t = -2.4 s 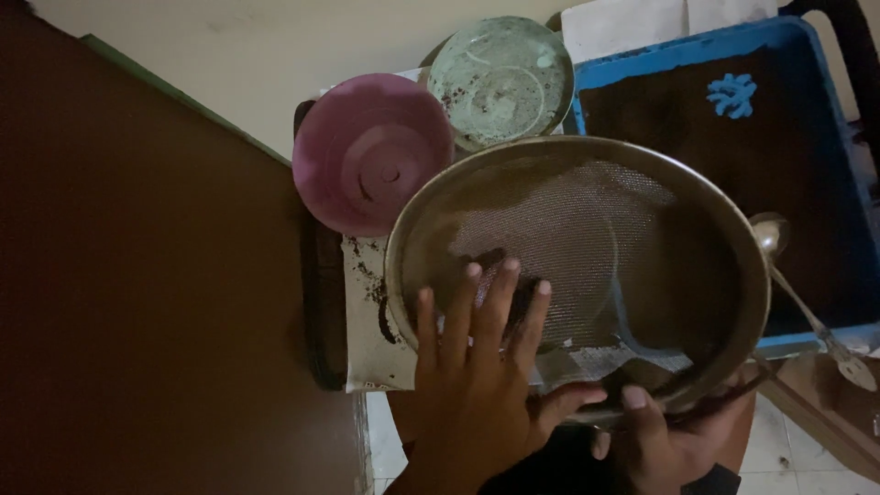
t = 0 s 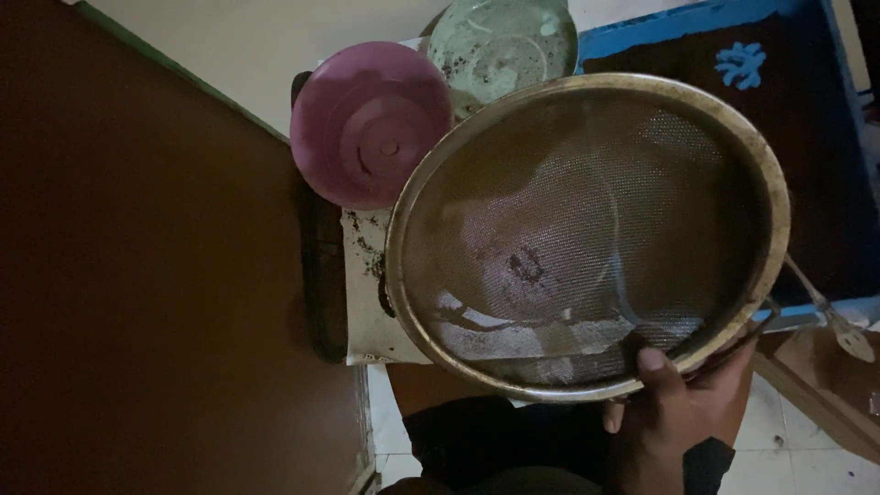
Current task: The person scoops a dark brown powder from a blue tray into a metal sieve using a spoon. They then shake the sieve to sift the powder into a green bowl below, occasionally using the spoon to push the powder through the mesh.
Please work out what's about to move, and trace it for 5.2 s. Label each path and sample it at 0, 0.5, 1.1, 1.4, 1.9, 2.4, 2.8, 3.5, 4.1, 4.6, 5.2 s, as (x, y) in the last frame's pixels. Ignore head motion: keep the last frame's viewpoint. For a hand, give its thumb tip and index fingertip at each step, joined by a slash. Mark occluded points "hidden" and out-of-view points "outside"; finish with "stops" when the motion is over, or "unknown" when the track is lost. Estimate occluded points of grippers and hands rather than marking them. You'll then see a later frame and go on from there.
round metal mesh sieve: (587, 238) (589, 224) (549, 235) (530, 240) (536, 239) outside outside outside (799, 174) (699, 177) (773, 204)
right hand: (651, 358)/(727, 278) (655, 346)/(732, 286) (619, 320)/(658, 286) (603, 322)/(642, 291) (606, 335)/(653, 296) outside outside outside (760, 313)/(848, 316) (755, 347)/(786, 309) (776, 353)/(843, 334)

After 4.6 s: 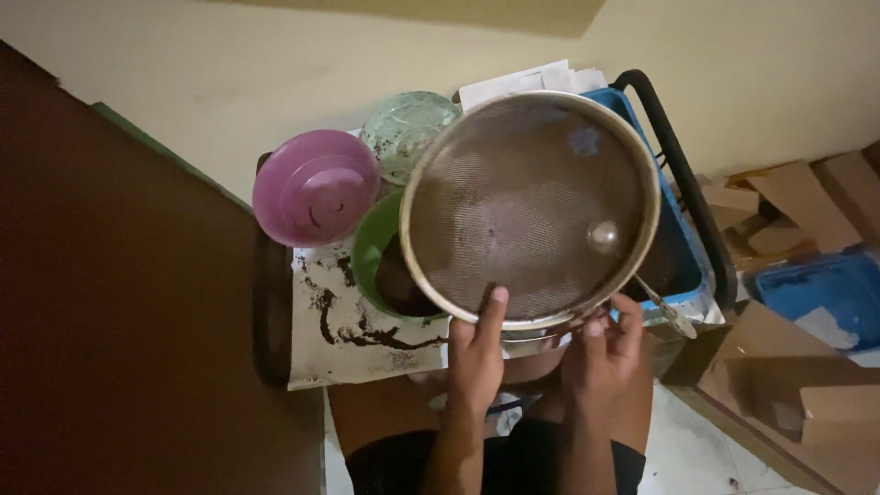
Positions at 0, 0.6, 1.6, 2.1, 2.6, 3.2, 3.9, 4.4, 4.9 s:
round metal mesh sieve: (529, 210) (570, 222) (593, 181) (584, 177) (613, 168) (618, 164) (622, 178) (618, 177) (604, 182)
long metal spoon: (637, 279) (637, 279) (646, 282) (651, 259) (629, 264) (723, 278) (633, 222) (659, 221) (601, 253)
left hand: (499, 298)/(509, 288) (513, 305)/(512, 276) (543, 282)/(552, 284) (549, 275)/(545, 281) (582, 248)/(559, 274) (577, 258)/(579, 258) (581, 269)/(585, 274) (574, 265)/(578, 269) (577, 263)/(576, 285)
right hand: (591, 326)/(606, 296) (603, 327)/(637, 306) (677, 320)/(699, 290) (693, 308)/(693, 287) (657, 303)/(648, 289) (719, 320)/(706, 304) (677, 286)/(677, 250) (685, 288)/(682, 246) (668, 314)/(648, 277)

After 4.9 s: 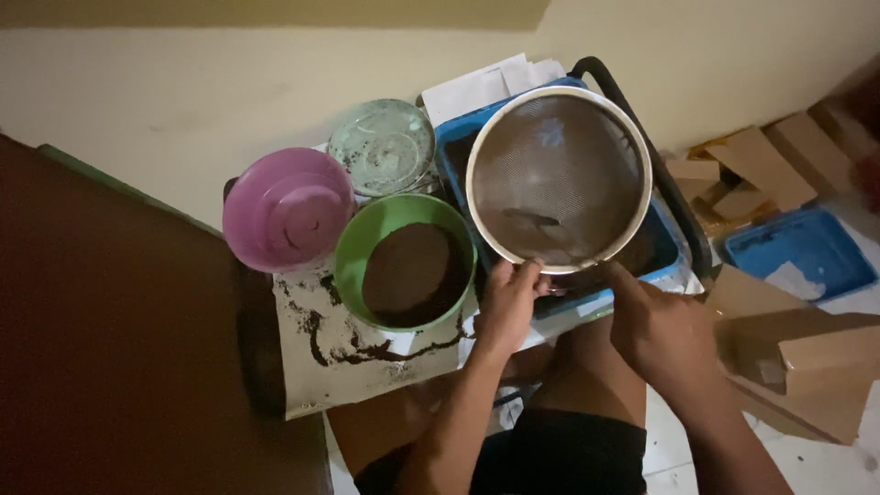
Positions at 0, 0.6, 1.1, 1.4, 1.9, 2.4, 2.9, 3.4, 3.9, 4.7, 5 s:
round metal mesh sieve: (558, 180) (557, 182) (554, 187) (560, 188) (562, 187) (559, 185) (547, 180) (539, 173) (532, 182) (517, 180) (513, 182)
long metal spoon: (565, 247) (559, 242) (558, 242) (572, 224) (571, 243) (569, 227) (576, 235) (740, 243) (729, 251) (715, 254) (738, 245)
left hand: (543, 260)/(545, 282) (537, 265)/(541, 276) (539, 267)/(539, 294) (541, 269)/(539, 300) (530, 274)/(531, 288) (521, 277)/(528, 278) (513, 274)/(523, 270) (510, 282)/(518, 280) (504, 301)/(515, 313) (499, 304)/(511, 304) (495, 306)/(504, 299)
right hand: (632, 299)/(609, 266) (616, 301)/(605, 266) (608, 304)/(599, 264) (609, 299)/(602, 265) (625, 293)/(609, 257) (618, 299)/(610, 255) (643, 302)/(633, 262) (742, 315)/(737, 293) (730, 321)/(723, 299) (722, 321)/(714, 310) (709, 317)/(709, 308)

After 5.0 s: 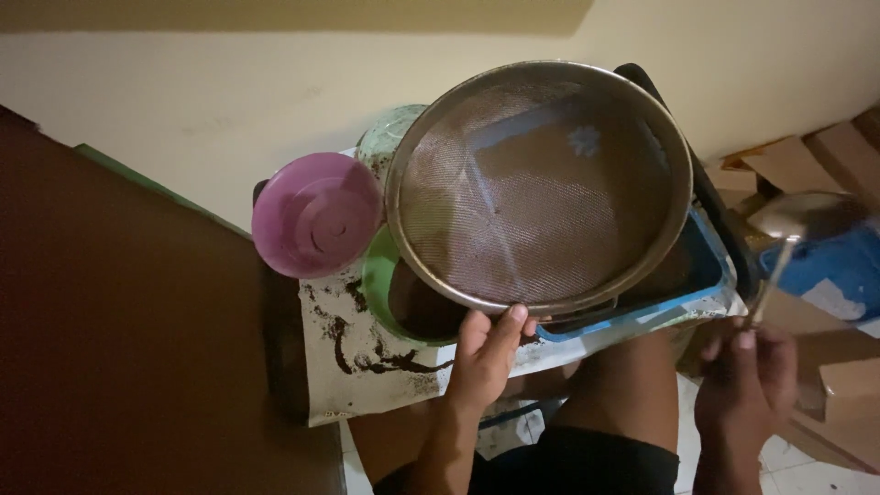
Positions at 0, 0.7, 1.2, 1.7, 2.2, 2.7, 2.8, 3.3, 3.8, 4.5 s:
round metal mesh sieve: (539, 188) (404, 250) (424, 261) (425, 264) (421, 266) (415, 265) (414, 265) (416, 264) (415, 267) (414, 271)
long metal spoon: (781, 263) (709, 224) (658, 246) (643, 243) (641, 245) (621, 244) (617, 246) (605, 245) (512, 242) (605, 249)
left hand: (515, 316)/(525, 309) (399, 345)/(405, 333) (378, 329)/(376, 320) (338, 343)/(338, 333) (336, 345)/(340, 333) (338, 338)/(347, 342) (341, 336)/(352, 345) (372, 338)/(345, 334) (400, 330)/(345, 325) (373, 341)/(353, 331)
right hand: (745, 338)/(745, 329) (759, 276)/(760, 250) (689, 284)/(687, 266) (678, 295)/(678, 274) (660, 293)/(664, 269) (641, 283)/(640, 258) (630, 282)/(631, 257) (620, 279)/(619, 257) (549, 307)/(543, 282) (617, 292)/(619, 263)

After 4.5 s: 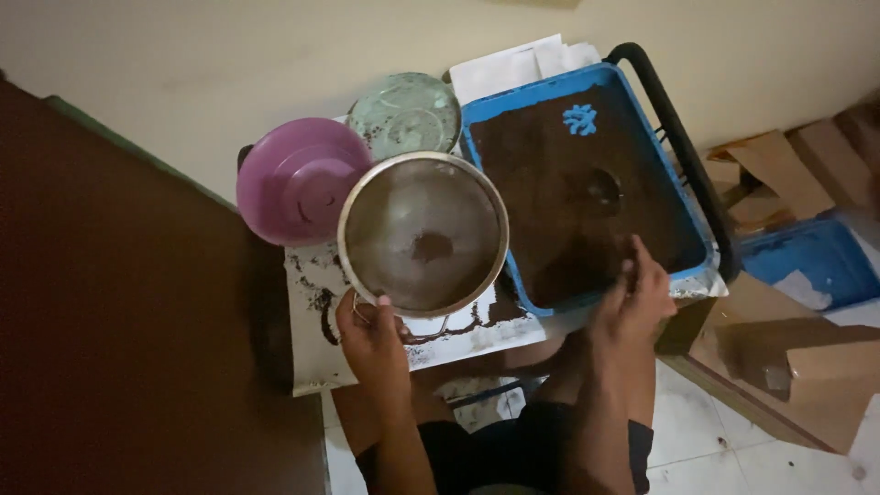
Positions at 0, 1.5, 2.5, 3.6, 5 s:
long metal spoon: (620, 220) (625, 222) (552, 203) (616, 216) (609, 218)
right hand: (629, 264)/(633, 235) (636, 264)/(640, 237) (576, 287)/(579, 250) (632, 267)/(635, 237) (624, 266)/(628, 239)

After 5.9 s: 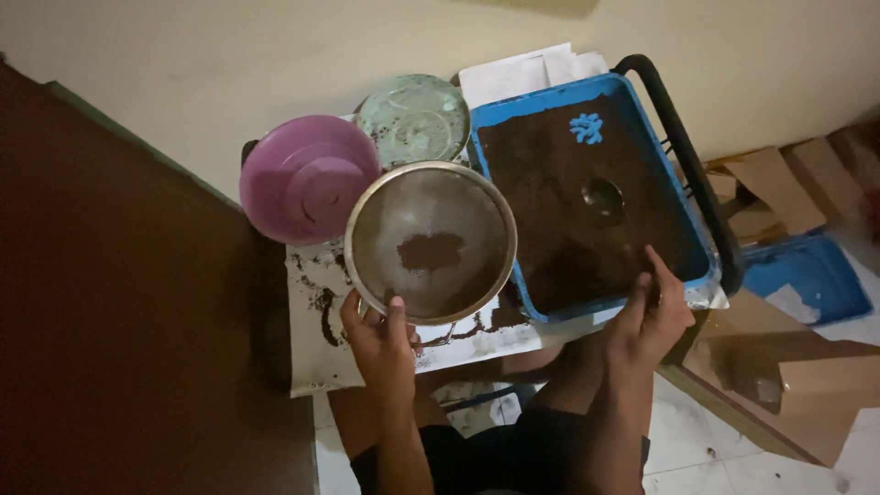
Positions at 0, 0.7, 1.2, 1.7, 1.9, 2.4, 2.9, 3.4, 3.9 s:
long metal spoon: (627, 230) (613, 229) (620, 214) (607, 236) (604, 235) (575, 212) (611, 224) (634, 249) (665, 273)
left hand: (395, 303)/(364, 290) (394, 303)/(365, 289) (396, 304)/(368, 289) (394, 306)/(365, 289) (396, 306)/(365, 289) (393, 303)/(366, 289) (370, 349)/(339, 327) (383, 335)/(356, 321) (379, 318)/(349, 305)
right hand: (648, 274)/(648, 248) (639, 278)/(638, 250) (636, 307)/(640, 266) (626, 271)/(630, 248) (628, 272)/(627, 251) (599, 301)/(598, 262) (649, 298)/(650, 267) (686, 332)/(680, 296) (718, 348)/(709, 311)

